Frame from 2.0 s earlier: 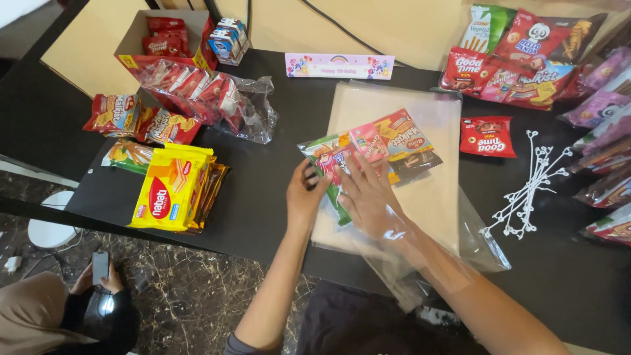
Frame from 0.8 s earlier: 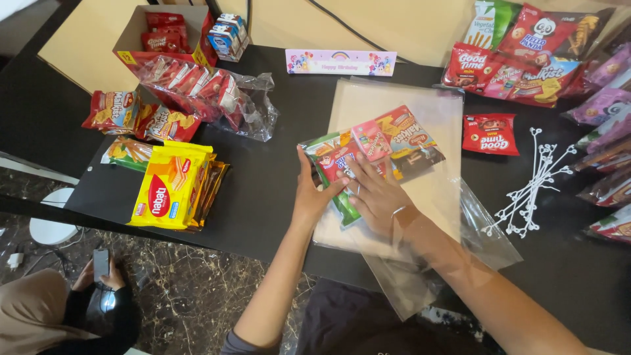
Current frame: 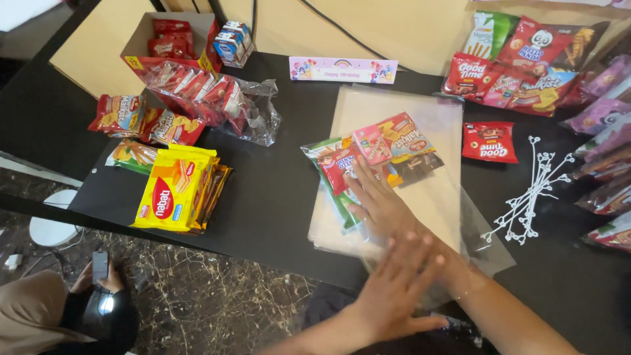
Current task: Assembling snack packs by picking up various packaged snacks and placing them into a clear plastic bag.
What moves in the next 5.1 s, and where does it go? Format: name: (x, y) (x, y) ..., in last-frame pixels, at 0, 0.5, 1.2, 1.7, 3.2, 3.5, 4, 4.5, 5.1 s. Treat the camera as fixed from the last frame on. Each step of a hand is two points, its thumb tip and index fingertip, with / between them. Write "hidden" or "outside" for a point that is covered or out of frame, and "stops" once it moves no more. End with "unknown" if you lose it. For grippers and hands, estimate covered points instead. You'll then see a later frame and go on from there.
left hand: (441, 315)/(438, 255) (442, 279)/(447, 265) (442, 282)/(449, 267) (436, 283)/(447, 269) (428, 289)/(444, 271) stops
right hand: (350, 205)/(344, 176) (351, 205)/(340, 178) (337, 194)/(335, 164) (348, 211)/(343, 182) (341, 212)/(331, 183) (344, 214)/(335, 181) (345, 214)/(338, 177) (341, 213)/(345, 177) (340, 213)/(345, 176)

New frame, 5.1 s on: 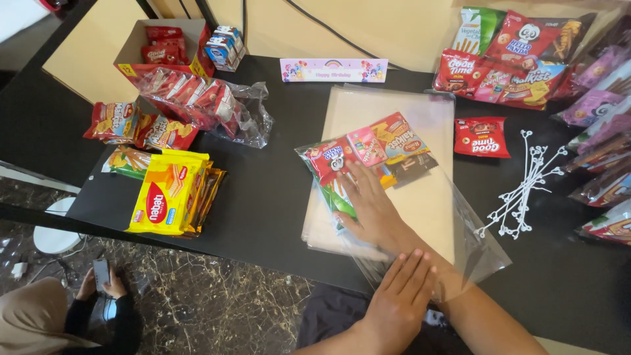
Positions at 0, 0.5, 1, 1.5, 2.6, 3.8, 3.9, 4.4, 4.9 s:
red Good Time cookie packet: (481, 137) (481, 137) (481, 137) (481, 137) (481, 137) (504, 176) (542, 269) (418, 258) (394, 210)
left hand: (419, 286)/(435, 269) (417, 287)/(435, 269) (416, 288)/(434, 269) (420, 289)/(434, 270) (430, 294)/(436, 270) (426, 315)/(447, 302) (427, 313)/(445, 300) (425, 314)/(445, 299) (434, 320)/(449, 304)
right hand: (334, 212)/(337, 174) (338, 212)/(331, 176) (335, 211)/(331, 179) (337, 205)/(330, 173) (419, 299)/(412, 251) (520, 200)/(516, 178) (564, 268)/(538, 271) (417, 288)/(407, 258) (393, 220)/(399, 199)

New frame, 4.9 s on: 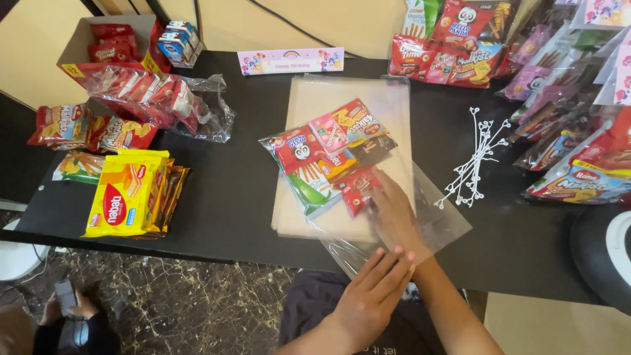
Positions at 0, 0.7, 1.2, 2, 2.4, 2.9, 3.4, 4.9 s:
red Good Time cookie packet: (361, 190) (356, 185) (360, 182) (352, 172) (348, 170) (349, 171) (350, 173) (355, 172)
left hand: (400, 286)/(414, 270) (403, 284)/(415, 269) (403, 284)/(415, 269) (403, 285)/(417, 270) (402, 285)/(416, 271) (403, 286)/(417, 270) (404, 286)/(417, 272) (316, 227)/(280, 201)
right hand: (362, 202)/(366, 181) (364, 202)/(352, 172) (369, 201)/(359, 172) (358, 192)/(344, 163) (353, 186)/(342, 158) (345, 201)/(339, 176) (328, 199)/(334, 166) (418, 177)/(421, 171)

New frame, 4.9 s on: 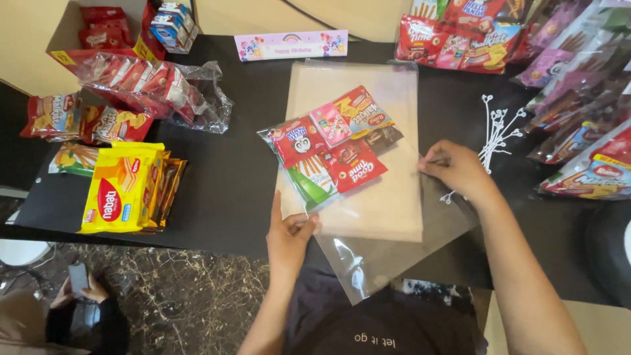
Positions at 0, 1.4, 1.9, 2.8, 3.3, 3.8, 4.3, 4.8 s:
clear plastic bag: (365, 189) (350, 149) (365, 153) (355, 148) (356, 149) stops
red Good Time cookie packet: (354, 165) (352, 124) (362, 134) (354, 127) (353, 129) (355, 132) stops
green and white vegetable stick packet: (311, 179) (290, 158) (307, 159) (300, 155) stops
left hand: (313, 221)/(276, 194) (244, 129)/(222, 115) (264, 134)/(249, 125) (262, 128)/(258, 122) (261, 128)/(256, 119) (262, 130)/(256, 122) (275, 141)/(263, 124) (272, 144)/(256, 126)
right hand: (420, 169)/(424, 162) (473, 68)/(502, 64) (470, 107)/(479, 98) (455, 113)/(462, 91) (450, 114)/(453, 85) (446, 107)/(452, 97) (463, 105)/(458, 97) (452, 128)/(461, 96)

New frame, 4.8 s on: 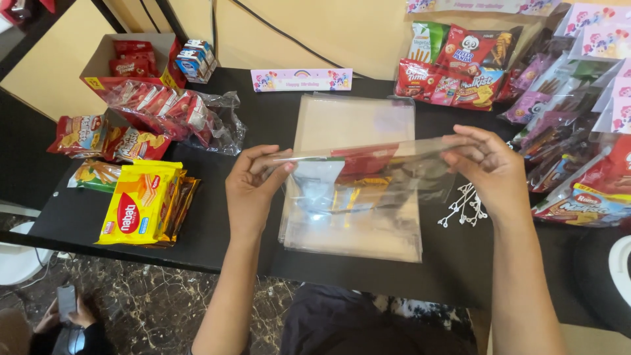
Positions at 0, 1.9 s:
clear plastic bag: (365, 177) (351, 244)
red Good Time cookie packet: (365, 161) (365, 251)
green and white vegetable stick packet: (315, 181) (351, 200)
left hand: (290, 167)/(276, 151) (369, 171)/(367, 169)

